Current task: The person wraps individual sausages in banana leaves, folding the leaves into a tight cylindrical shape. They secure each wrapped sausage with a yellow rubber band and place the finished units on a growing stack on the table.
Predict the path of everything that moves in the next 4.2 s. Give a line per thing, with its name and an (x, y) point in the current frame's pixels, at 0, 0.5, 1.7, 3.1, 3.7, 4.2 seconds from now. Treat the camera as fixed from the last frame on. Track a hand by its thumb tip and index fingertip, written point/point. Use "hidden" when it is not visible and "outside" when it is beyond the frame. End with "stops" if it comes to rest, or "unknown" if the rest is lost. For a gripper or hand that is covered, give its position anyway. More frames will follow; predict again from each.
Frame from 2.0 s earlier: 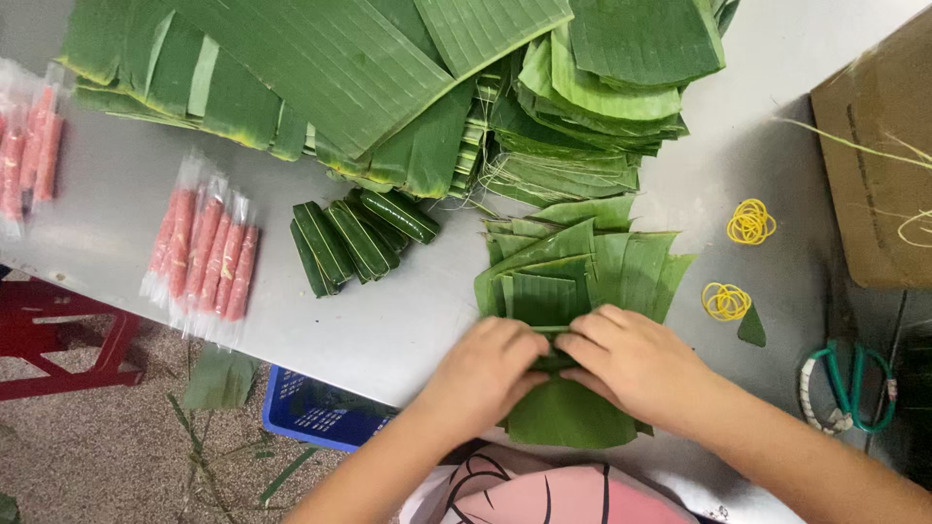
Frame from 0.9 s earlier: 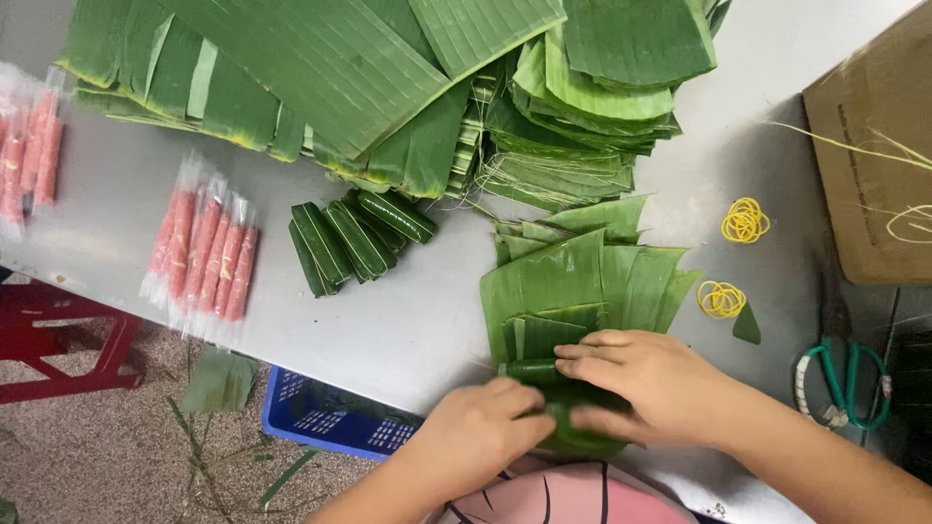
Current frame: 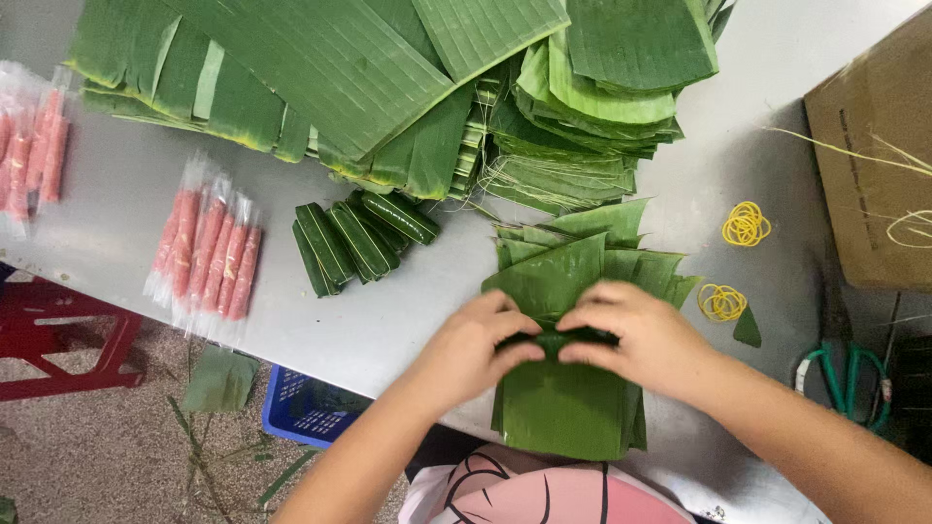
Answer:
banana leaf wrapped sausage: (550, 344) (539, 304) (316, 320) (528, 392) (556, 396) (604, 375)
left hand: (536, 353)/(532, 329) (532, 331)/(529, 291) (302, 327)/(313, 273) (551, 401)/(535, 308) (547, 381)/(594, 364) (569, 436)/(606, 332)
right hand: (569, 354)/(565, 324) (562, 327)/(546, 292) (520, 339)/(525, 328) (531, 436)/(521, 351) (533, 405)/(538, 358) (625, 353)/(606, 341)

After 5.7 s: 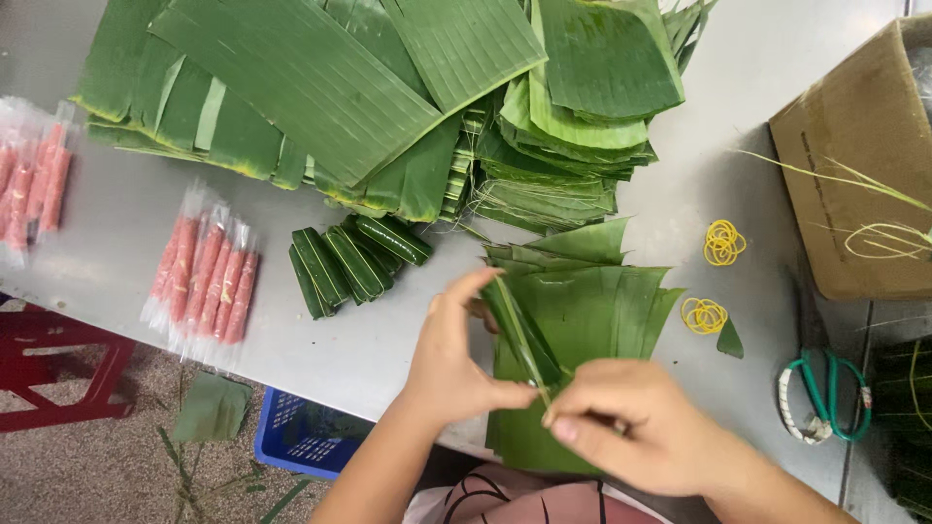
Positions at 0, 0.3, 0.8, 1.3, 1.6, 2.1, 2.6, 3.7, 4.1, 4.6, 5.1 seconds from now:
banana leaf wrapped sausage: (521, 332) (541, 371) (532, 352) (528, 398) (519, 338) (450, 359) (354, 234) (370, 234) stops
green-handled scissors: (818, 367) (818, 367) (818, 367) (818, 367) (818, 367) (818, 367) (818, 367) (818, 367) (818, 367) (818, 367) (831, 392)
long banana leaf piece: (300, 82) (300, 82) (300, 82) (300, 82) (300, 82) (300, 82) (300, 82) (469, 250) (332, 265) (402, 246) (328, 341)
banana leaf piece: (463, 44) (463, 44) (463, 44) (463, 44) (463, 44) (463, 44) (442, 11) (483, 205) (527, 286) (414, 231) hidden
yellow rubber band: (536, 376) (557, 341) (514, 379) (577, 333) (555, 361) (464, 343) hidden hidden hidden hidden hidden
left hand: (540, 399)/(498, 270) (538, 429)/(533, 303) (523, 410)/(552, 297) (563, 420)/(477, 367) (544, 401)/(485, 275) (451, 421)/(443, 277) (393, 279)/(363, 225) (469, 301)/(477, 265) (271, 250)/(305, 217) (476, 308)/(487, 247) (283, 338)/(276, 250)
right hand: (568, 424)/(566, 425) (587, 409)/(563, 384) (545, 426)/(555, 415) (573, 355)/(559, 281) (556, 392)/(522, 340) (465, 288)/(453, 293) (444, 92)/(412, 44) (561, 331)/(550, 297) (665, 366)/(602, 343) (493, 374)/(515, 358) (775, 407)/(800, 382)

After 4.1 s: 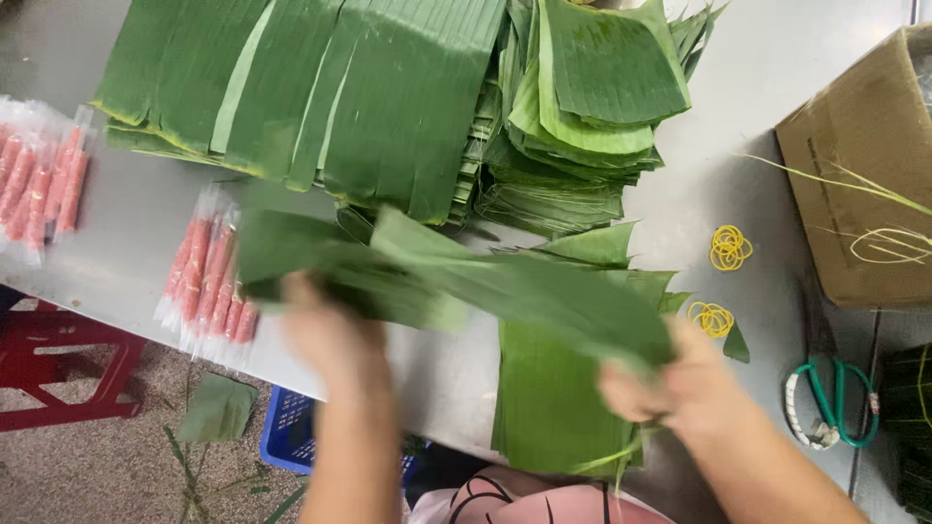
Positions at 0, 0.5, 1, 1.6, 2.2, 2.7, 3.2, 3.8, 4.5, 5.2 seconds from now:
green-handled scissors: (824, 371) (824, 371) (839, 399) (475, 511) (251, 506) (679, 335) (854, 377) stops
long banana leaf piece: (342, 269) (415, 251) (344, 344) (177, 439) outside (127, 443) (589, 318) (604, 387) (603, 355) (587, 353)
banana leaf piece: (539, 291) (430, 237) hidden hidden hidden hidden hidden hidden hidden hidden
left hand: (283, 255)/(316, 222) (487, 313)/(497, 253) (297, 342)/(290, 255) (148, 466)/(91, 435) (186, 502)/(146, 482) (275, 421)/(233, 383) (570, 420)/(605, 403) (594, 378)/(608, 370) (303, 279)/(287, 260) (492, 386)/(495, 380)
right hand: (675, 372)/(611, 349) (503, 379)/(524, 364) (783, 414)/(808, 389) outside/(493, 460) (287, 487)/(316, 518) (689, 373)/(714, 341) (753, 418)/(746, 375) (633, 475)/(605, 413) (609, 422)/(587, 390) (594, 434)/(582, 384)

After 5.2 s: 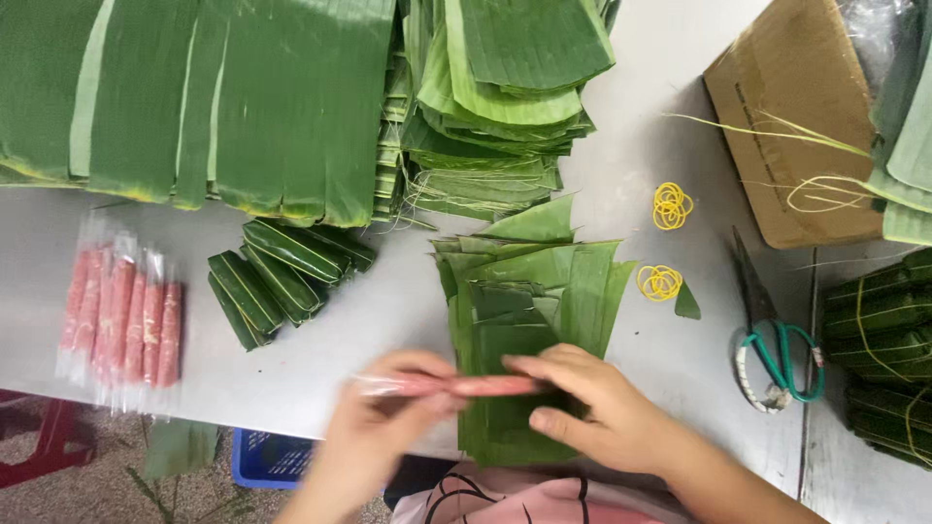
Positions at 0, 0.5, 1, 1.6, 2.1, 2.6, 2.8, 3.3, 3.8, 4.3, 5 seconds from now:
banana leaf wrapped sausage: hidden hidden (521, 359) (518, 335) (519, 385) (527, 390) (526, 368) (520, 324) (544, 328) (552, 324) (585, 375)
pink sausage in plastic sleeve: (473, 386) (522, 383) hidden hidden hidden hidden hidden hidden hidden hidden hidden
long banana leaf piece: (517, 342) (523, 344) (510, 311) (506, 303) (508, 355) hidden hidden hidden hidden hidden hidden
left hand: (426, 389)/(429, 382) (491, 395)/(476, 396) (515, 384)/(512, 361) (508, 405)/(505, 379) (507, 441)/(514, 406) (518, 415)/(517, 384) (520, 387)/(513, 361) (514, 340)/(505, 309) (545, 360)/(538, 299) (567, 366)/(538, 288) (572, 393)/(571, 321)
right hand: (536, 422)/(521, 372) (563, 388)/(583, 391) (545, 380)/(536, 354) (540, 356)/(527, 317) (547, 427)/(535, 376) (541, 410)/(537, 368) (541, 389)/(536, 355) (547, 348)/(535, 314) (579, 318)/(563, 262) (570, 406)/(552, 339) (567, 414)/(560, 354)

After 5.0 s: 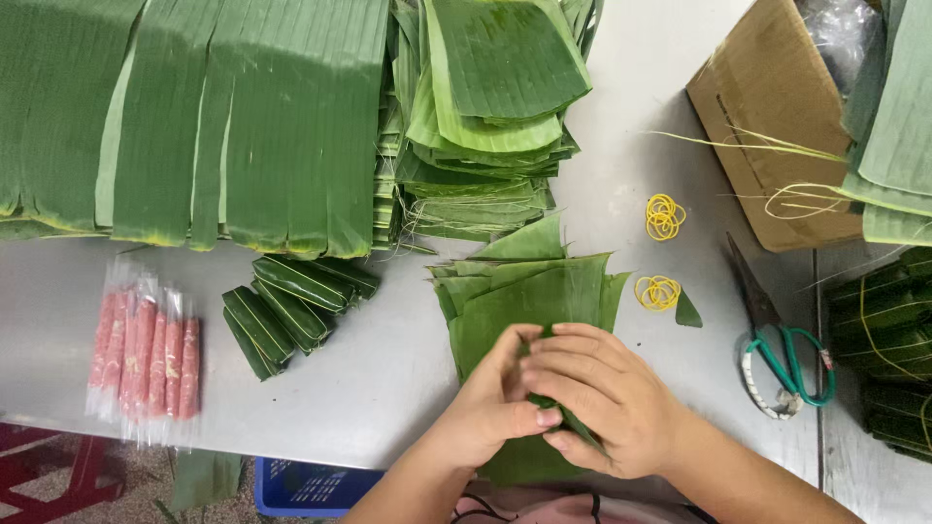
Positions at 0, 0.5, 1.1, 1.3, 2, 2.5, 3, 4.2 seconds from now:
banana leaf wrapped sausage: (561, 393) (555, 410) (554, 397) (571, 417) (565, 420) (557, 396) (554, 404) (489, 342)
yellow rubber band: hidden hidden hidden hidden (649, 213) (677, 207) (551, 337) (512, 381)
left hand: (549, 412)/(550, 335) (540, 404)/(574, 367) (562, 467)/(535, 340) (556, 464)/(570, 365) (580, 492)/(546, 350) (565, 470)/(533, 329) (543, 467)/(500, 330) (523, 408)/(435, 299)
right hand: (543, 435)/(531, 375) (550, 416)/(541, 384) (595, 371)/(574, 353) (586, 379)/(562, 365) (656, 213)/(658, 201) (678, 213)/(681, 209) (553, 361)/(543, 366) (513, 405)/(484, 350)

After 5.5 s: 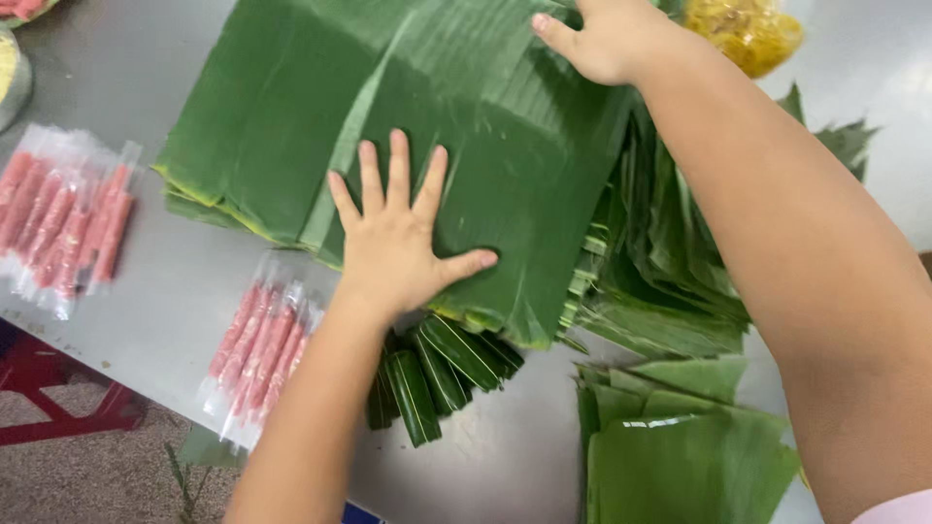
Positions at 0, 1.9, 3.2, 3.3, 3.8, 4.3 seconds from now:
large split banana leaf: (408, 138) (581, 220) hidden hidden hidden hidden
broad banana leaf sheet: hidden hidden (393, 125) (388, 122) (406, 222) (403, 332)
left hand: (495, 261)/(436, 141) outside (235, 184)/(133, 91) (237, 198)/(175, 99) (249, 309)/(209, 251) (270, 388)/(299, 323)
right hand: (535, 23)/outside (513, 175)/(505, 107) (496, 209)/(510, 183) (511, 201)/(515, 188) (554, 277)/(584, 265) (565, 402)/(530, 376)

